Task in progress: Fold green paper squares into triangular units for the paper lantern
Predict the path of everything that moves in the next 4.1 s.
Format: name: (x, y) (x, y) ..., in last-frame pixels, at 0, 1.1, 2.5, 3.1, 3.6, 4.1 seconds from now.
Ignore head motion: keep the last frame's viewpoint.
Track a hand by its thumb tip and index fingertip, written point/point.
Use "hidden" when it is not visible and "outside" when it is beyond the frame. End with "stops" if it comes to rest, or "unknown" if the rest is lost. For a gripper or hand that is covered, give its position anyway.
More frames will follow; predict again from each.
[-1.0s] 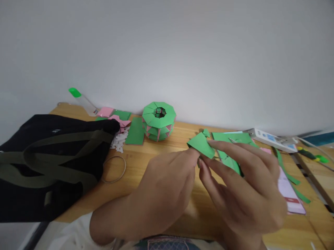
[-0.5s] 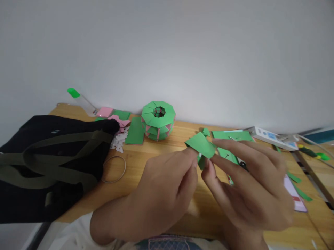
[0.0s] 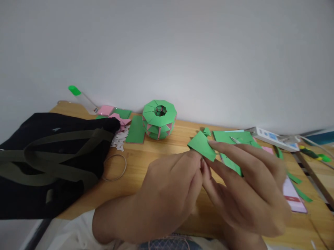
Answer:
folded green paper unit: (202, 146) (164, 188) (205, 147) (220, 142) (207, 154) (212, 146)
left hand: (195, 164)/(198, 177) (156, 187)/(162, 199) (191, 155)/(211, 154) (189, 141)/(193, 151) (207, 143)/(209, 143) (212, 145)/(208, 139)
right hand: (200, 162)/(204, 162) (199, 145)/(197, 147) (234, 172)/(240, 179) (230, 150)/(240, 133) (219, 153)/(222, 137) (229, 145)/(236, 134)

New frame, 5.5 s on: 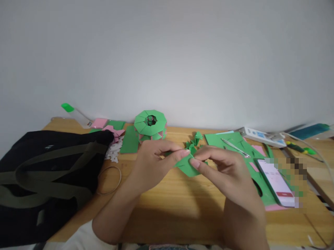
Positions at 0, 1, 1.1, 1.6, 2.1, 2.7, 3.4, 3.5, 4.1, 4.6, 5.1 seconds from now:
folded green paper unit: (187, 164) (195, 147) (195, 148) (196, 148) (184, 161) (187, 161) (191, 164) (192, 165) (191, 162) (193, 151) (199, 156)
left hand: (187, 150)/(187, 162) (188, 149)/(191, 154) (189, 150)/(192, 156) (189, 150)/(193, 149) (185, 145)/(182, 154) (186, 146)/(185, 154) (190, 147)/(189, 154) (191, 147)/(190, 154) (191, 151)/(190, 152) (191, 150)/(191, 157) (188, 155)/(208, 149)
right hand: (192, 160)/(194, 169) (206, 147)/(204, 144) (206, 147)/(205, 144) (207, 146)/(206, 143) (192, 161)/(193, 157) (196, 157)/(198, 156) (199, 159)/(206, 162) (200, 160)/(207, 163) (199, 156)/(197, 157) (203, 150)/(202, 149) (208, 146)/(205, 144)

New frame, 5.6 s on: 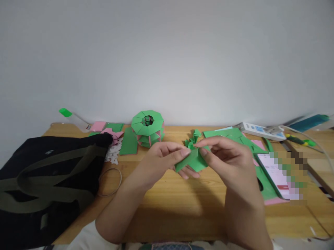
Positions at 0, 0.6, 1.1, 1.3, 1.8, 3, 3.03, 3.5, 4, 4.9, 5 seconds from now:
folded green paper unit: (193, 160) (193, 159) (189, 159) (189, 159) (191, 158) (192, 144) (192, 144) (191, 149) (181, 153) stops
left hand: (194, 150)/(200, 160) (189, 155)/(195, 158) (189, 149)/(192, 156) (188, 149)/(192, 156) (190, 150)/(190, 154) (185, 148)/(188, 139) (186, 149)/(189, 140) (187, 150)/(186, 152) (185, 148)/(188, 148) (179, 144)/(181, 148) (179, 146)/(182, 149)
right hand: (200, 149)/(196, 146) (196, 152)/(198, 152) (192, 148)/(196, 152) (192, 146)/(194, 150) (194, 144)/(195, 151) (197, 146)/(197, 153) (198, 145)/(198, 152) (195, 151)/(194, 149) (192, 152)/(181, 145) (183, 149)/(184, 151) (184, 149)/(185, 152)

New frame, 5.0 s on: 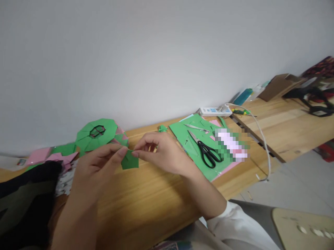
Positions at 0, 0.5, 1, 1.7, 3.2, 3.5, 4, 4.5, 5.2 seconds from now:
folded green paper unit: (130, 159) (138, 157) (138, 156) (113, 171) (117, 184) (119, 182) (125, 182) (132, 183) (130, 169)
left hand: (125, 151)/(129, 154) (133, 155)/(139, 157) (132, 153)/(135, 157) (115, 150)/(118, 150) (110, 158)/(116, 163) (117, 160)/(118, 162) (123, 166)/(122, 173) (125, 162)/(127, 174) (127, 155)/(128, 166)
right hand: (132, 153)/(134, 156) (139, 158)/(142, 159) (136, 158)/(142, 165) (117, 163)/(126, 177) (126, 171)/(126, 187) (125, 169)/(130, 184) (128, 172)/(138, 184) (130, 171)/(144, 183) (131, 161)/(139, 170)

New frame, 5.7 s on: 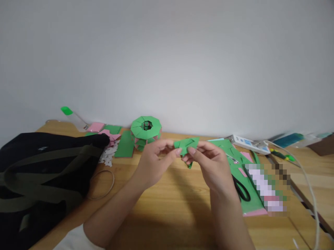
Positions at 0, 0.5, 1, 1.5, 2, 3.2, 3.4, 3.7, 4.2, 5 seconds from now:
folded green paper unit: (186, 146) (187, 151) (182, 148) (186, 151) (184, 152) (193, 160) (191, 160) (187, 155) (185, 155) (193, 172)
left hand: (182, 150)/(182, 153) (171, 152)/(184, 156) (181, 153)/(185, 156) (178, 154)/(185, 148) (179, 150)/(180, 152) (185, 165)/(195, 159) (186, 162)/(189, 163) (184, 154)/(184, 166) (181, 154)/(182, 155) (187, 173)/(190, 165)
right hand: (187, 149)/(187, 150) (199, 154)/(192, 149) (187, 157)/(188, 147) (186, 155)/(188, 149) (186, 161)/(188, 156) (191, 163)/(195, 162) (189, 163)/(193, 160) (184, 158)/(189, 154) (186, 159)/(186, 161) (202, 171)/(191, 168)

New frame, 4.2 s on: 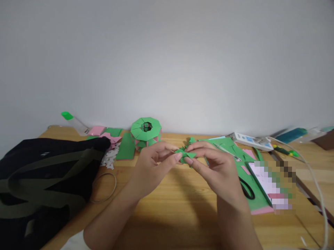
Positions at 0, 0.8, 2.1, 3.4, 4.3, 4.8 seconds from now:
folded green paper unit: (185, 155) (194, 172) (193, 164) (189, 157) (201, 234) (200, 164)
left hand: (181, 155)/(183, 156) (188, 173)/(190, 165) (184, 164)/(186, 156) (180, 160)/(179, 177) (193, 229)/(185, 237) (130, 197)/(132, 196)
right hand: (186, 159)/(187, 162) (203, 171)/(191, 168) (203, 170)/(194, 160) (198, 162)/(193, 153) (199, 233)/(196, 239) (198, 168)/(197, 172)

